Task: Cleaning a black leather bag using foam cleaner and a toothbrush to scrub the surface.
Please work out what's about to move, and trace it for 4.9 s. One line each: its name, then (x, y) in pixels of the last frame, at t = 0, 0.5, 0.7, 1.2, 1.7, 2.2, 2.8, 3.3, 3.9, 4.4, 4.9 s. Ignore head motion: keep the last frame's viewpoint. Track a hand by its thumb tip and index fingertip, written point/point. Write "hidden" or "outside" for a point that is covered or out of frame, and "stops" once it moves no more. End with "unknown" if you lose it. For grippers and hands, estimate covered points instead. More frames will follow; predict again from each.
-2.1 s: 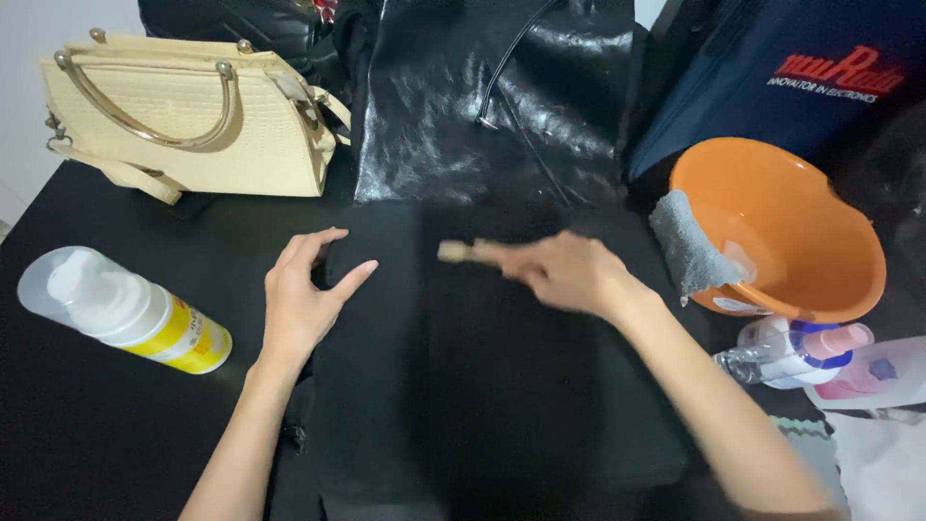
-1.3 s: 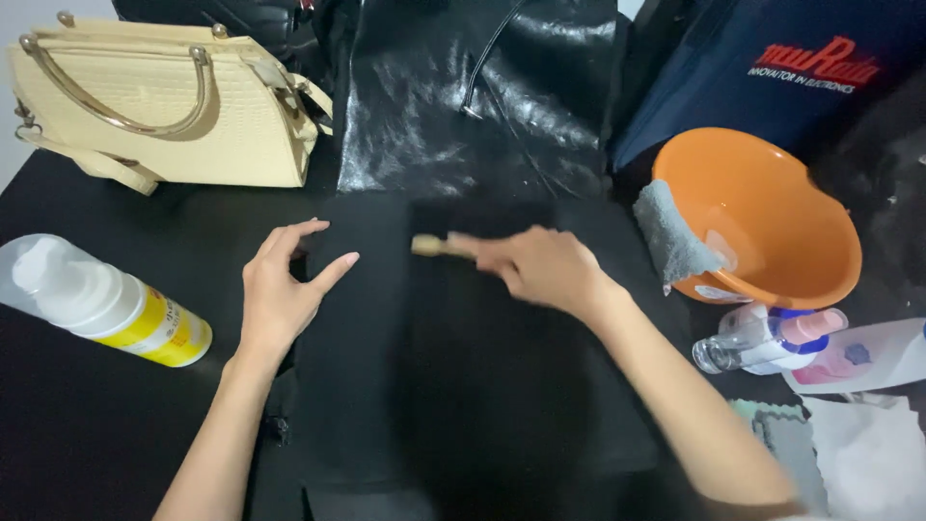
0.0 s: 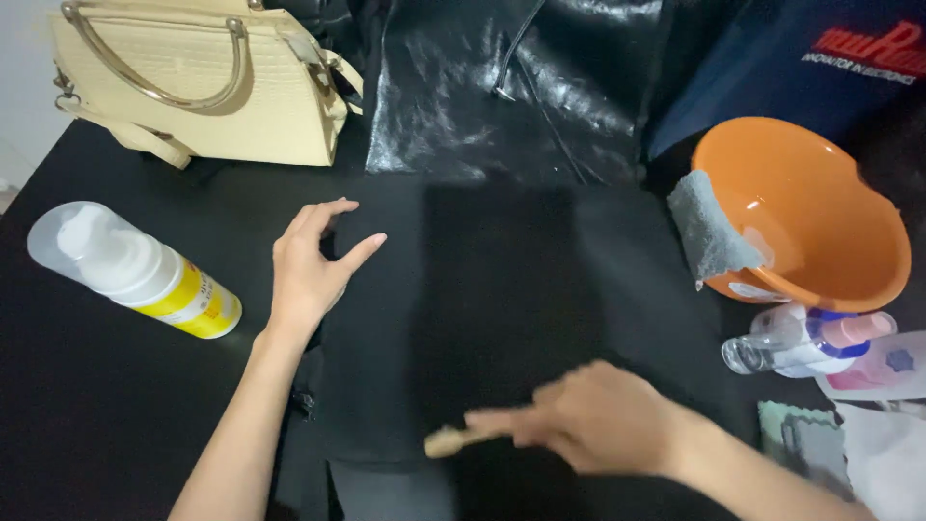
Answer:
cream and white toothbrush: (505, 428) (528, 406) (523, 448) (543, 298) (534, 219) (524, 242) (536, 248) (547, 223) (532, 242) (520, 268) (541, 248)
left hand: (381, 238)/(358, 207) (381, 241)/(360, 209) (383, 239)/(360, 207) (382, 237)/(356, 205) (382, 238)/(356, 204) (380, 239)/(356, 208) (380, 235)/(354, 205) (407, 264)/(368, 210) stops
right hand: (529, 436)/(468, 420) (566, 412)/(494, 400) (548, 451)/(487, 437) (561, 316)/(539, 319) (542, 227)/(531, 225) (526, 251)/(500, 242) (542, 256)/(514, 242) (545, 234)/(531, 196) (532, 251)/(505, 246) (524, 277)/(482, 260) (550, 254)/(513, 232)

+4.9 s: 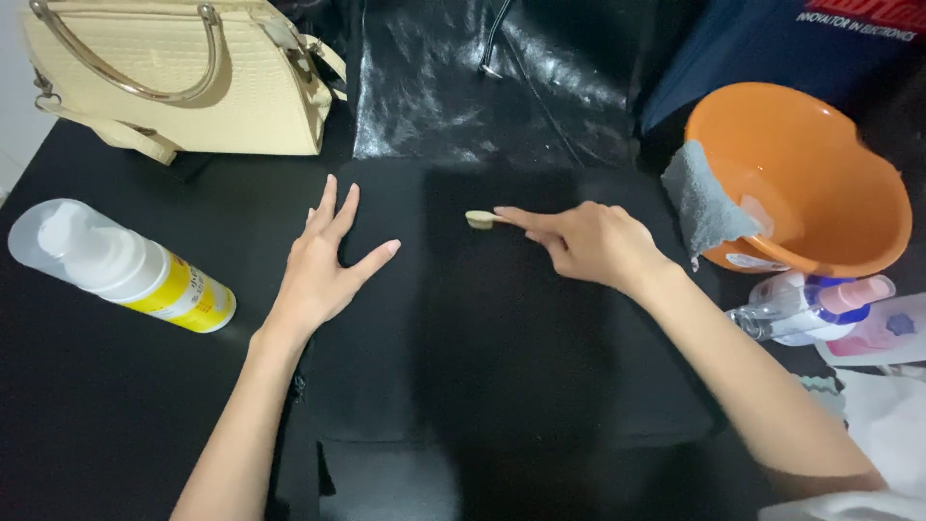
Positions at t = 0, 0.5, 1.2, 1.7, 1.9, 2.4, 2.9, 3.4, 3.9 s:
cream and white toothbrush: (534, 226) (500, 288) (528, 268) (513, 356) (521, 331) (537, 326) (513, 411) (533, 374) (534, 353)
right hand: (543, 231)/(505, 211) (516, 275)/(484, 277) (543, 273)/(513, 278) (527, 358)/(471, 350) (532, 332)/(483, 326) (561, 344)/(494, 320) (548, 410)/(471, 411) (554, 373)/(484, 370) (560, 355)/(492, 349)

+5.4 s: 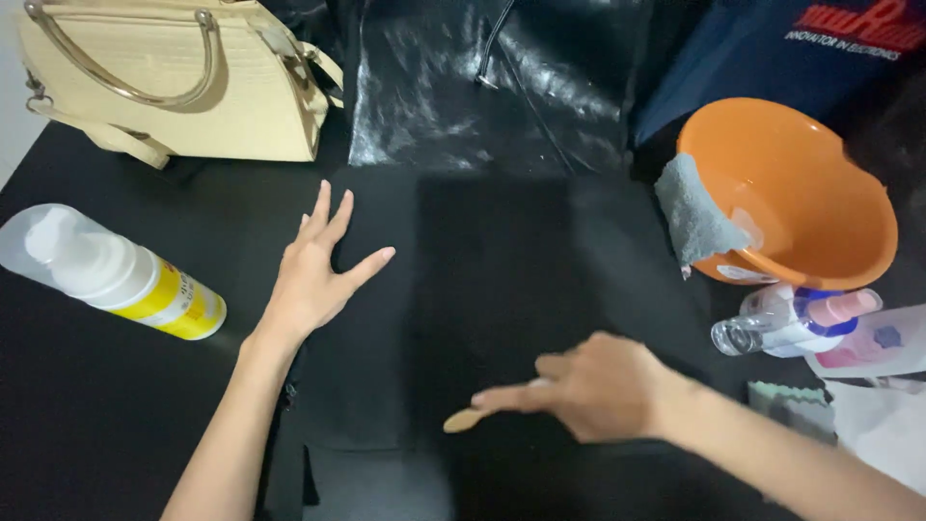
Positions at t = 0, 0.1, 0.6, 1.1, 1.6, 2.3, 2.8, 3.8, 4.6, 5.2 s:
cream and white toothbrush: (518, 398) (541, 317) (518, 331) (539, 240) (511, 238) (493, 200) (532, 202) (516, 257) (523, 256) (542, 215)
right hand: (544, 393)/(478, 396) (570, 322)/(500, 311) (536, 333)/(473, 327) (543, 240)/(524, 238) (514, 245)/(481, 231) (484, 210)/(472, 175) (520, 207)/(517, 176) (514, 266)/(487, 253) (528, 259)/(500, 243) (534, 218)/(527, 194)

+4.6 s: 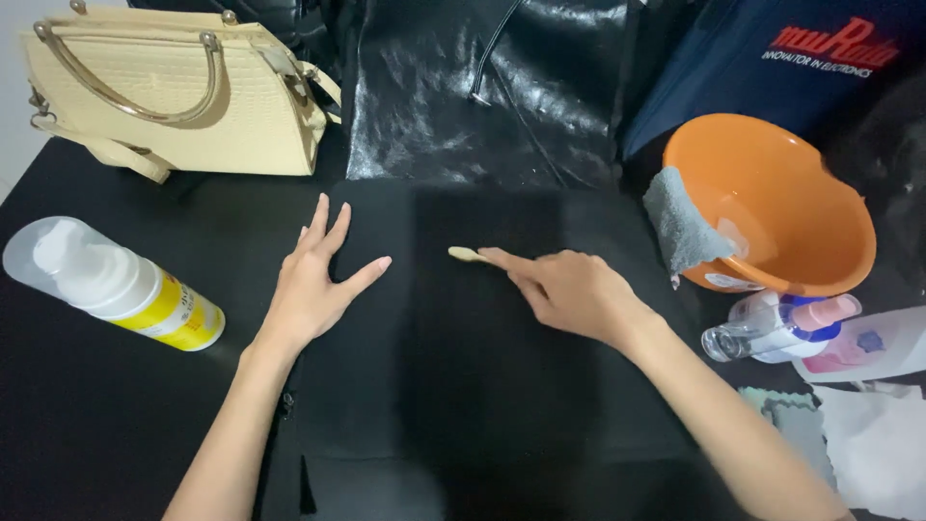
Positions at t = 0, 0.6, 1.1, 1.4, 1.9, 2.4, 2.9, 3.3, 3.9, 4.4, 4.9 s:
cream and white toothbrush: (518, 266) (536, 227) (539, 223) (532, 241) (552, 239) (538, 281) (536, 316) (540, 344) (537, 362) (551, 363) (572, 374)
right hand: (523, 269)/(496, 253) (528, 229)/(522, 206) (499, 220)/(539, 239) (492, 244)/(532, 253) (510, 233)/(550, 254) (525, 302)/(510, 276) (497, 328)/(540, 326) (499, 357)/(545, 359) (493, 375)/(538, 374) (507, 377)/(546, 380) (541, 383)/(572, 377)

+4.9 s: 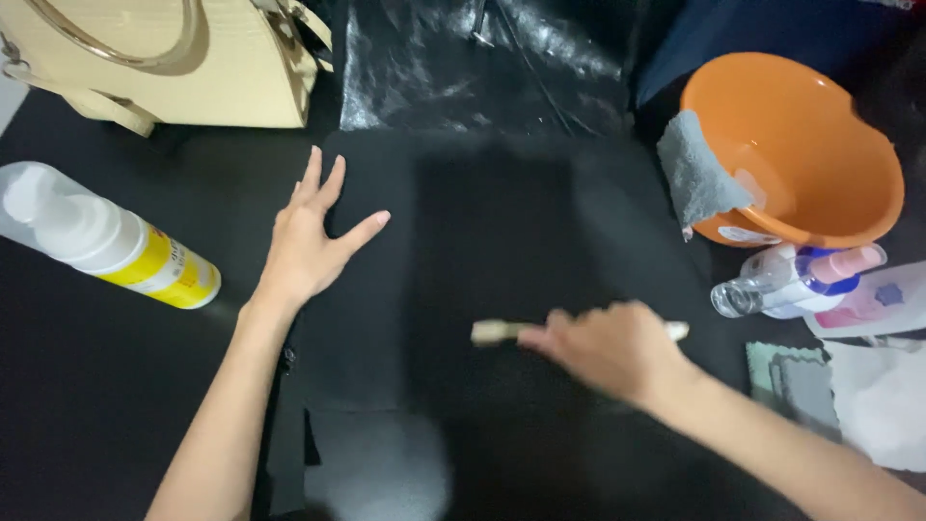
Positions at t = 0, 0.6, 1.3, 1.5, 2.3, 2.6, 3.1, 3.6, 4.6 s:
cream and white toothbrush: (576, 331) (580, 312) (578, 260) (543, 357) (552, 196) (560, 167) (546, 155) (532, 152) (549, 181)
right hand: (544, 340)/(575, 334) (551, 325)/(568, 306) (536, 275)/(580, 266) (512, 362)/(547, 346) (510, 205)/(552, 211) (513, 176)/(556, 181) (497, 153)/(545, 167) (485, 143)/(529, 163) (503, 171)/(549, 191)

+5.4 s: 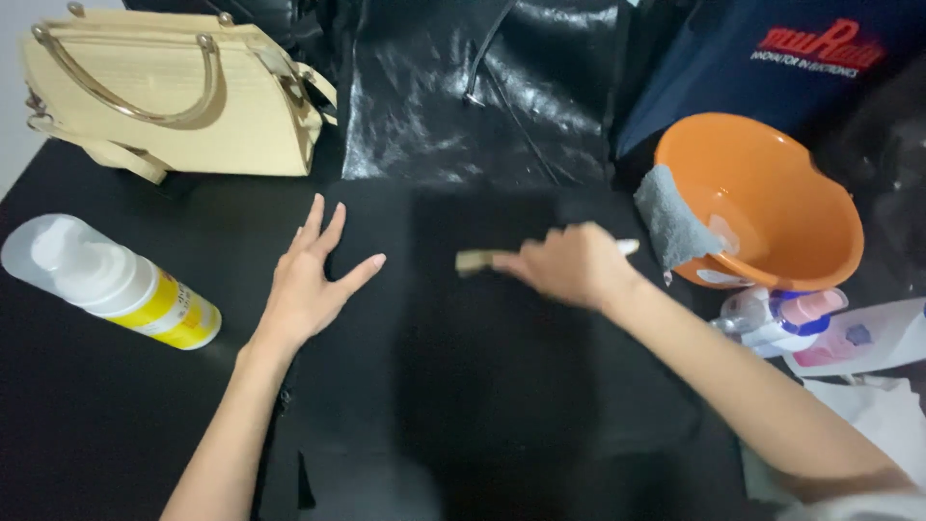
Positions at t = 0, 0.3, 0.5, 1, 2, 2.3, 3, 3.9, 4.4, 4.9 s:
cream and white toothbrush: (546, 255) (530, 235) (530, 319) (528, 284) (542, 284) (548, 285) (566, 311) (565, 245) (520, 247) (475, 232)
left hand: (383, 259)/(342, 208) (384, 260)/(344, 208) (383, 258)/(342, 208) (383, 257)/(343, 207) (382, 261)/(342, 208) (383, 260)/(342, 207) (384, 258)/(344, 206) (404, 261)/(396, 234) (417, 201)/(410, 205) (416, 204)/(407, 203)
right hand: (500, 268)/(547, 264) (476, 234)/(521, 253) (489, 342)/(537, 336) (499, 299)/(497, 284) (525, 300)/(516, 280) (526, 297)/(511, 281) (522, 321)/(573, 319) (572, 284)/(572, 234) (515, 262)/(514, 222) (477, 255)/(479, 213)

